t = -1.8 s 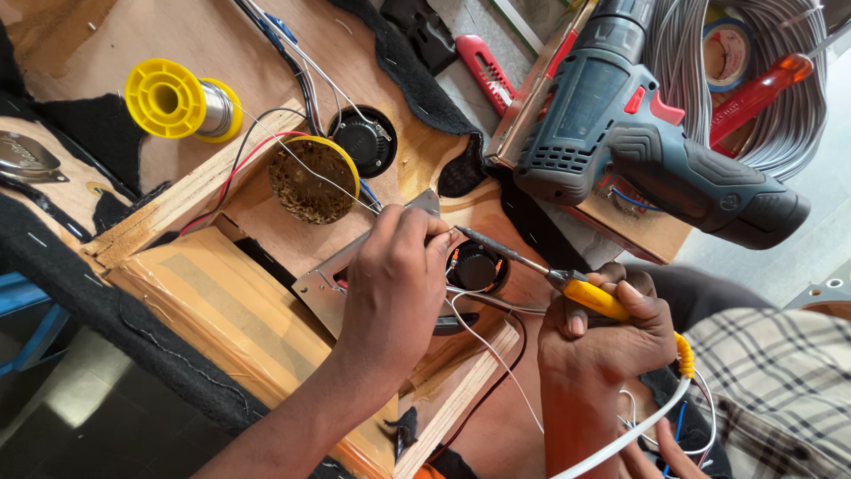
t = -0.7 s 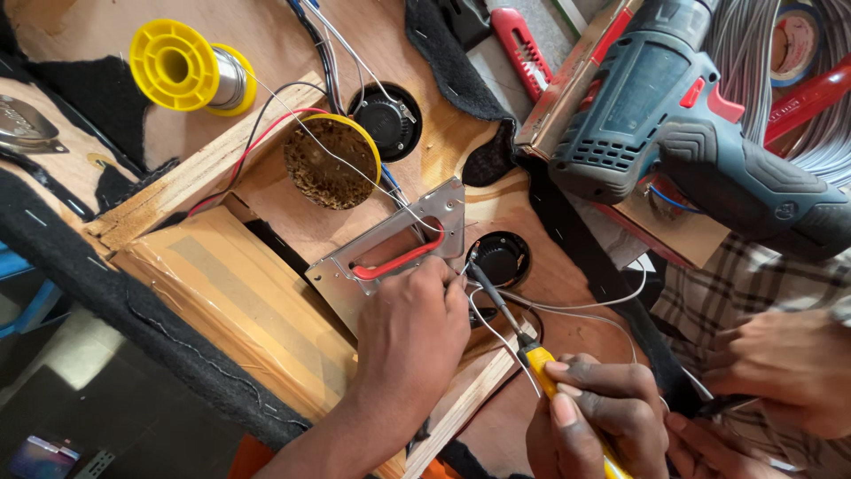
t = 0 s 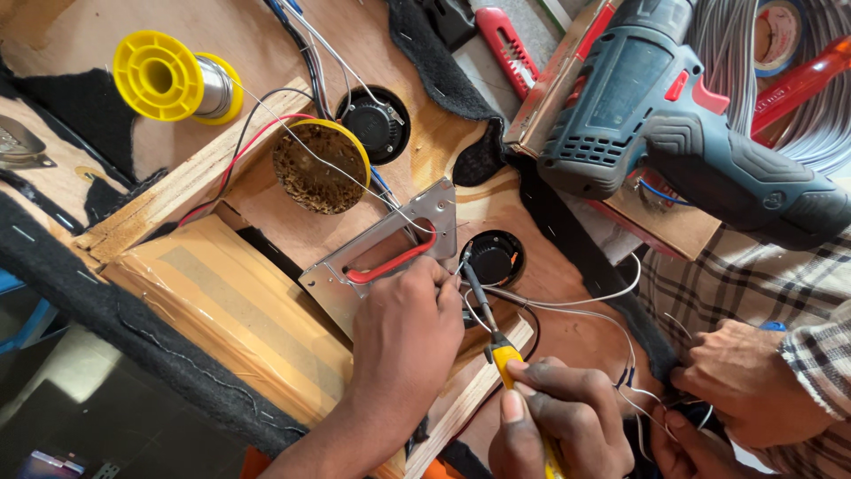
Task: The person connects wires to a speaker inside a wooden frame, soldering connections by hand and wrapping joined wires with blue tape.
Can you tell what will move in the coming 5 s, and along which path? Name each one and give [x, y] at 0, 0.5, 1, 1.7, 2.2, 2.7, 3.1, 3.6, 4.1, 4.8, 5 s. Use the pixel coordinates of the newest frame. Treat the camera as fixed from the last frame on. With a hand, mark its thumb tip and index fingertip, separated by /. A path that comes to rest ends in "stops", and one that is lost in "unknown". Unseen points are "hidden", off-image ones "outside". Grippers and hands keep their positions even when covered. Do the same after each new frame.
yellow-handled soldering iron: [507, 359] [521, 363] [531, 367] [574, 445] outside hidden hidden hidden hidden [773, 120] [808, 144]
yellow spool of solder wire: [177, 80] [177, 80] [177, 80] [177, 80] [177, 80] [177, 80] [397, 128] hidden outside [116, 43] outside
left hand: [453, 281]/[444, 293] [452, 284]/[442, 297] [447, 287]/[437, 305] [459, 292]/[440, 306] [516, 379]/[509, 364] [100, 265]/[139, 163] [400, 120]/[458, 96] unknown
right hand: [516, 385]/[524, 397] [518, 381]/[527, 405] [517, 397]/[514, 410] [546, 468]/[564, 461] outside outside [573, 469]/outside [581, 199]/[711, 204] outside [703, 168]/[693, 167] [694, 200]/[695, 193]

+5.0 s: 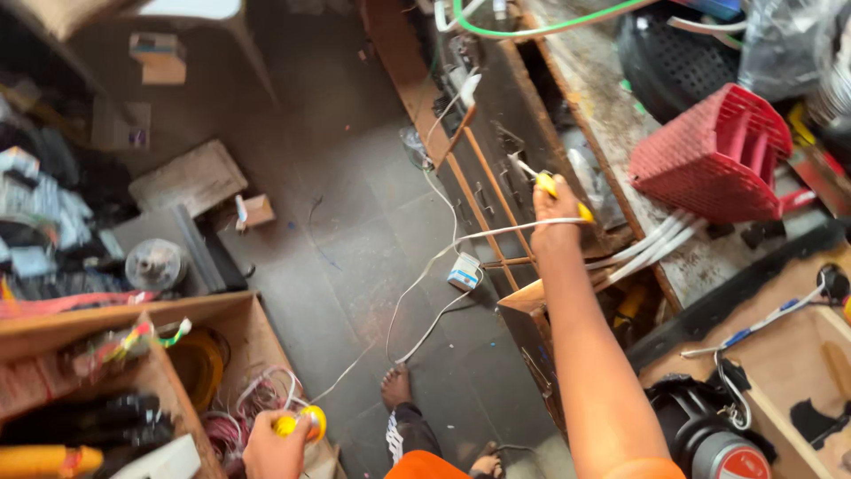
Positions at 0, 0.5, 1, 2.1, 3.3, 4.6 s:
yellow-handled soldering iron: [548, 184] [527, 209] [527, 209] hidden hidden hidden
yellow spool of solder wire: [300, 424] [609, 333] [574, 476] [567, 422] stops
blue-handled wire stripper: hidden hidden hidden hidden [707, 247] [737, 356]
white wire with blue tape: [659, 290] [659, 290] [659, 290] [659, 290] [549, 232] [630, 279]
left hand: [310, 420]/[288, 418] [586, 310]/[561, 284] [566, 449]/[550, 391] [668, 401]/[668, 379] [642, 292]/[640, 293] [742, 326]/[734, 332]
right hand: [558, 183]/[553, 178] [485, 373]/[483, 376] outside outside [704, 270]/[747, 238] [739, 396]/[729, 376]

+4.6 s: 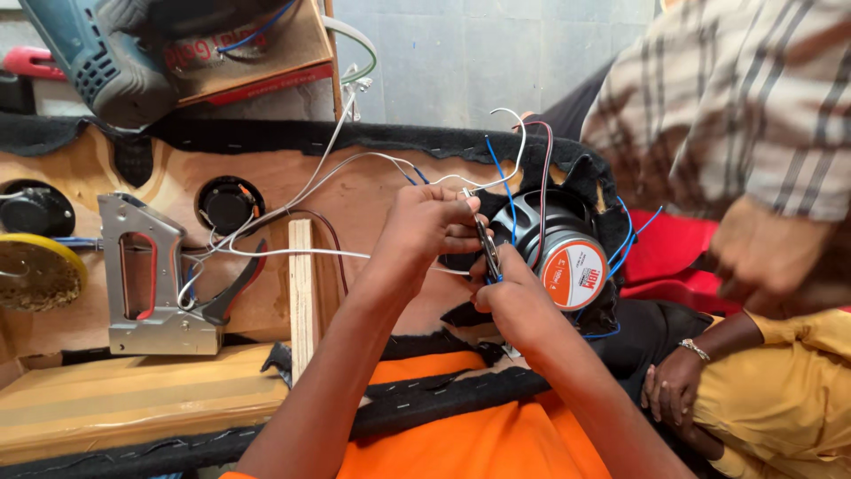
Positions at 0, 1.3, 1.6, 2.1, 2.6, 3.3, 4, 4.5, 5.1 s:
blue-handled wire stripper: [487, 249] [464, 186] [454, 182] [445, 199] [459, 146] [477, 152] [485, 136] [451, 221] [482, 419]
white wire with blue tape: [415, 173] [375, 187] [346, 189] [337, 186] [339, 170] [345, 160] [345, 143] [340, 234] [406, 379]
left hand: [474, 198]/[469, 209] [447, 258]/[453, 225] [431, 208]/[437, 201] [422, 211]/[427, 209] [436, 166]/[410, 190] [432, 190]/[432, 174] [427, 152]/[430, 155] [439, 246]/[406, 266] [393, 404]/[395, 391]
right hand: [480, 299]/[479, 277] [480, 206]/[479, 193] [486, 203]/[473, 181] [470, 228]/[457, 209] [459, 179]/[475, 159] [464, 171]/[470, 166] [473, 183]/[468, 166] [452, 249]/[477, 220] [479, 426]/[455, 431]

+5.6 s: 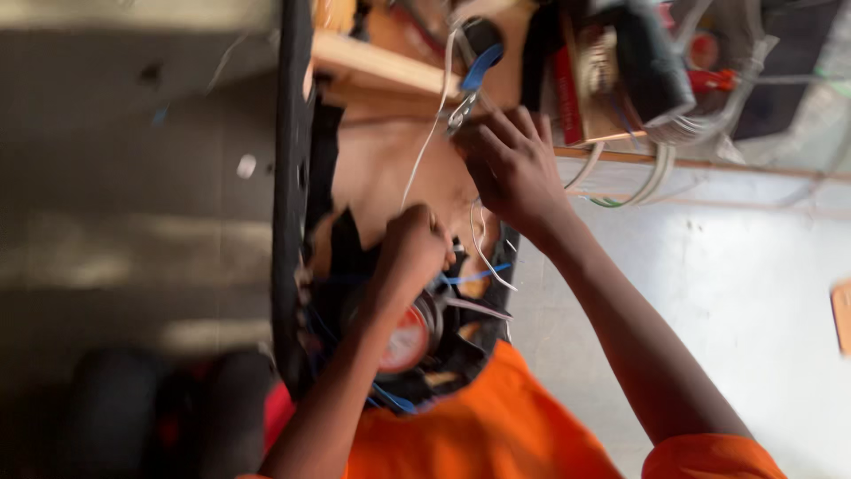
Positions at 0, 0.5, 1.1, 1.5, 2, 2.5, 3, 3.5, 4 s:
white wire with blue tape: [481, 246] [485, 243] [492, 108] [495, 107] [501, 104] [503, 103] [508, 105] stops
striped two-core speaker lead: [476, 307] [476, 307] [493, 229] [506, 226] [508, 216] [506, 207] [531, 205] [533, 199] [531, 205]
left hand: [443, 230]/[436, 238] [437, 221]/[434, 217] [453, 207]/[441, 200] [459, 213]/[450, 202] [440, 205]/[436, 196] [446, 197]/[442, 194] [459, 197]/[454, 191] [464, 201]/[461, 200] [456, 208]/[451, 194]
right hand: [460, 159]/[456, 137] [476, 203]/[467, 203] [472, 183]/[459, 175] [485, 182]/[464, 188] [474, 191]/[464, 188] [478, 184]/[471, 182] [475, 177]/[469, 175] [469, 188]/[465, 181] [479, 192]/[471, 180]

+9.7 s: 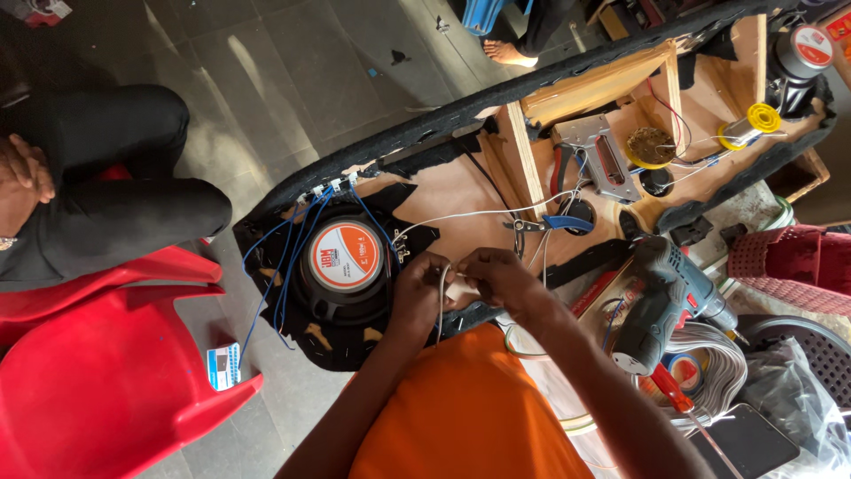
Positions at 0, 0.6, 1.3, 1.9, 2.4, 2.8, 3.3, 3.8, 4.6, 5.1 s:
striped two-core speaker lead: [441, 295] [441, 296] [444, 293] [444, 298] [441, 299] [441, 303] [443, 314] [447, 313] [436, 331] [438, 328]
right hand: [465, 268]/[462, 272] [465, 282]/[464, 274] [472, 283]/[467, 282] [472, 286]/[472, 276] [467, 294]/[470, 287] [470, 285]/[467, 285] [484, 288]/[472, 277] [479, 284]/[475, 273] [479, 283]/[473, 273] [471, 268]/[477, 246]

